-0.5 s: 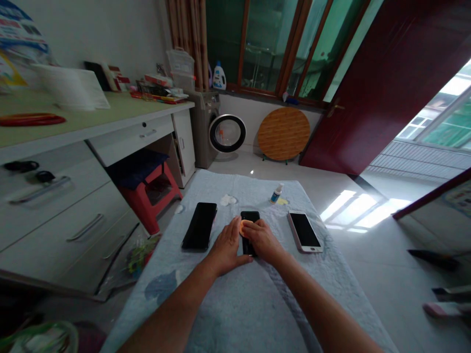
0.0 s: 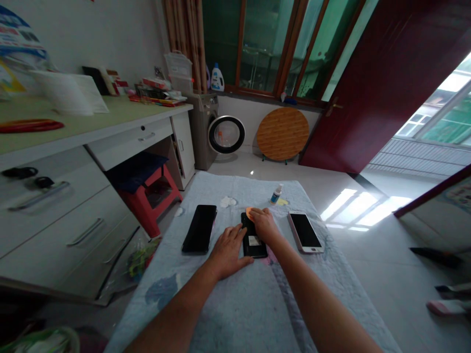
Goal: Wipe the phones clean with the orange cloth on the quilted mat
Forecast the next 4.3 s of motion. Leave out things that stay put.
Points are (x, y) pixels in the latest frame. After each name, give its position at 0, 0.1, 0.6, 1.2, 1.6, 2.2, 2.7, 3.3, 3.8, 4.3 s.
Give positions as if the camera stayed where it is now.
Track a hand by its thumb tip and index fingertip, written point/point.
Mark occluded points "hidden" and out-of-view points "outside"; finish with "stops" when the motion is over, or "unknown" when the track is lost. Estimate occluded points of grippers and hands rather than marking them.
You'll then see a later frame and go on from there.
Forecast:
orange cloth: (250, 213) (253, 213) (254, 246) (273, 244) (274, 245) (285, 248) stops
left hand: (251, 260)/(247, 230) (251, 260)/(247, 230) (252, 260)/(248, 230) (250, 259)/(248, 232) (250, 249)/(247, 231) (243, 235)/(245, 229) (244, 236)/(245, 230) (248, 233)/(249, 224) (247, 236)/(248, 223) (239, 235)/(238, 220)
right hand: (253, 218)/(248, 217) (257, 221)/(251, 219) (253, 259)/(248, 257) (275, 246)/(271, 247) (272, 248)/(271, 241) (247, 258)/(252, 245) (248, 253)/(256, 242) (256, 248)/(256, 235) (264, 245)/(262, 229) (254, 247)/(257, 237)

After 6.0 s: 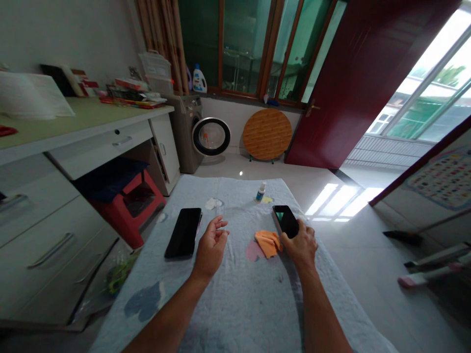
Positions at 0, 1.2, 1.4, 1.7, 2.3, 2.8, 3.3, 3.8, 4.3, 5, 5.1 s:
orange cloth: (268, 243) (256, 239) (249, 240) (247, 239) (249, 238) (253, 233) (246, 238) (237, 243) (237, 215) (231, 254) (234, 246)
plain black phone: (184, 232) (187, 225) (187, 225) (188, 224) (229, 235) (230, 246) (234, 242) (234, 241) stops
left hand: (226, 231)/(223, 218) (200, 227)/(184, 212) (197, 227)/(183, 212) (195, 227)/(185, 211) (232, 243)/(230, 226) (232, 281)/(231, 235) (238, 272)/(231, 231) (236, 268)/(231, 232) stops
right hand: (286, 232)/(298, 220) (263, 243)/(259, 240) (255, 245)/(251, 243) (254, 246)/(249, 237) (254, 245)/(251, 242) (256, 239)/(252, 229) (253, 239)/(247, 237) (243, 245)/(238, 246) (242, 215)/(239, 217) (240, 255)/(232, 258) (243, 247)/(235, 247)

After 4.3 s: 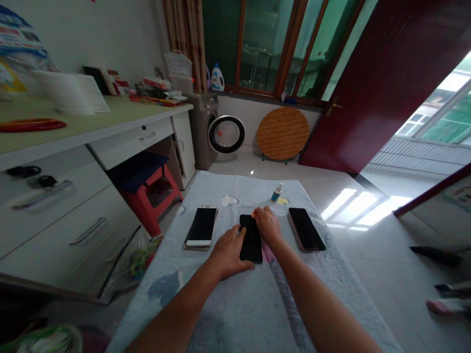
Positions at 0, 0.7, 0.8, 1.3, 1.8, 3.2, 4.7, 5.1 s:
orange cloth: (254, 214) (249, 253) (252, 245) (254, 213) (241, 217) (245, 213) (255, 249) (253, 215)
left hand: (251, 267)/(247, 230) (253, 266)/(245, 228) (253, 267)/(245, 227) (249, 264)/(246, 227) (249, 267)/(243, 216) (251, 264)/(248, 231) stops
right hand: (257, 214)/(254, 216) (256, 255)/(248, 256) (258, 247)/(250, 246) (256, 213)/(253, 213) (243, 217)/(240, 220) (247, 213)/(247, 213) (259, 247)/(256, 250) (255, 215)/(254, 216)

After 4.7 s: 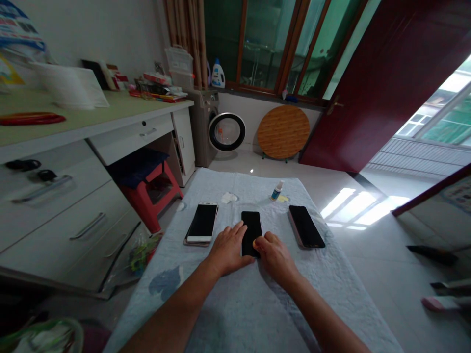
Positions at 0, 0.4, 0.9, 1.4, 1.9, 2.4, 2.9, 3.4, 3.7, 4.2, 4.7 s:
orange cloth: (255, 245) (254, 212) (250, 213) (245, 213) (241, 214) hidden hidden hidden hidden (253, 210) (245, 226)
left hand: (252, 261)/(248, 228) (252, 260)/(247, 227) (251, 260)/(248, 228) (252, 260)/(247, 227) (251, 261)/(246, 222) (252, 260)/(240, 212) (251, 260)/(241, 212) (251, 258)/(240, 211) (246, 253)/(240, 212) (251, 257)/(244, 216) (253, 257)/(245, 231)
right hand: (260, 243)/(257, 247) (256, 212)/(254, 213) (243, 209)/(243, 209) (258, 209)/(259, 209) (243, 209)/(241, 211) (242, 230)/(240, 231) (241, 216)/(241, 218) (243, 236)/(242, 239) (245, 250)/(242, 254) (254, 211)/(251, 211) (247, 230)/(241, 231)

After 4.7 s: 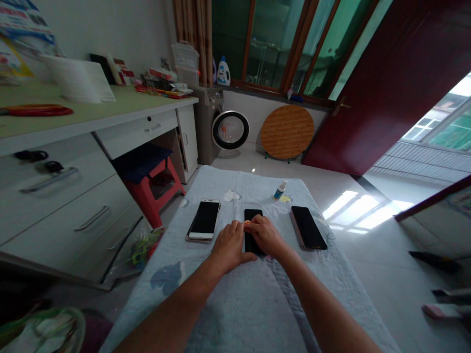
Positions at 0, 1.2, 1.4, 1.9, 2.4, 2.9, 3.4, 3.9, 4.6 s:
orange cloth: (247, 225) (247, 207) (259, 209) (265, 224) (270, 250) (267, 256) (256, 256) (253, 256) (259, 229)
left hand: (254, 256)/(247, 230) (254, 255)/(253, 229) (255, 255)/(254, 229) (255, 256)/(254, 229) (255, 255)/(254, 229) (246, 241)/(254, 229) (247, 240)/(253, 229) (247, 240)/(254, 229) (253, 254)/(252, 226)
right hand: (249, 229)/(243, 229) (250, 206)/(248, 207) (258, 207)/(258, 208) (266, 222)/(264, 224) (271, 252)/(268, 252) (272, 256)/(266, 258) (259, 254)/(255, 258) (255, 255)/(252, 257) (263, 232)/(257, 233)

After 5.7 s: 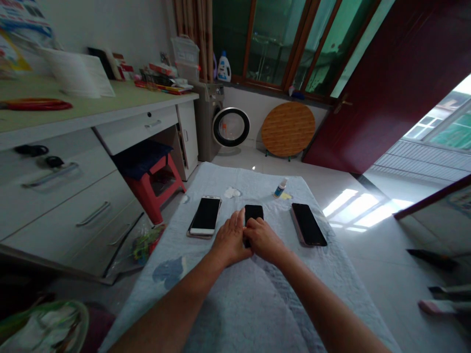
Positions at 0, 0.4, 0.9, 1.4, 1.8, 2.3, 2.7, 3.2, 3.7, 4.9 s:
orange cloth: hidden hidden hidden hidden (249, 227) (252, 204) (248, 216) (256, 206) (260, 233) (260, 205)
left hand: (249, 247)/(244, 210) (250, 247)/(245, 211) (253, 249)/(246, 210) (247, 244)/(245, 209) (252, 246)/(247, 214) (253, 245)/(257, 229) (258, 252)/(259, 241) stops
right hand: (245, 238)/(244, 240) (248, 238)/(243, 241) (245, 213)/(245, 216) (248, 243)/(244, 250) (250, 225)/(246, 227) (254, 204)/(252, 204) (248, 216)/(246, 220) (257, 208)/(255, 210) (261, 236)/(257, 238) (261, 205)/(259, 206)

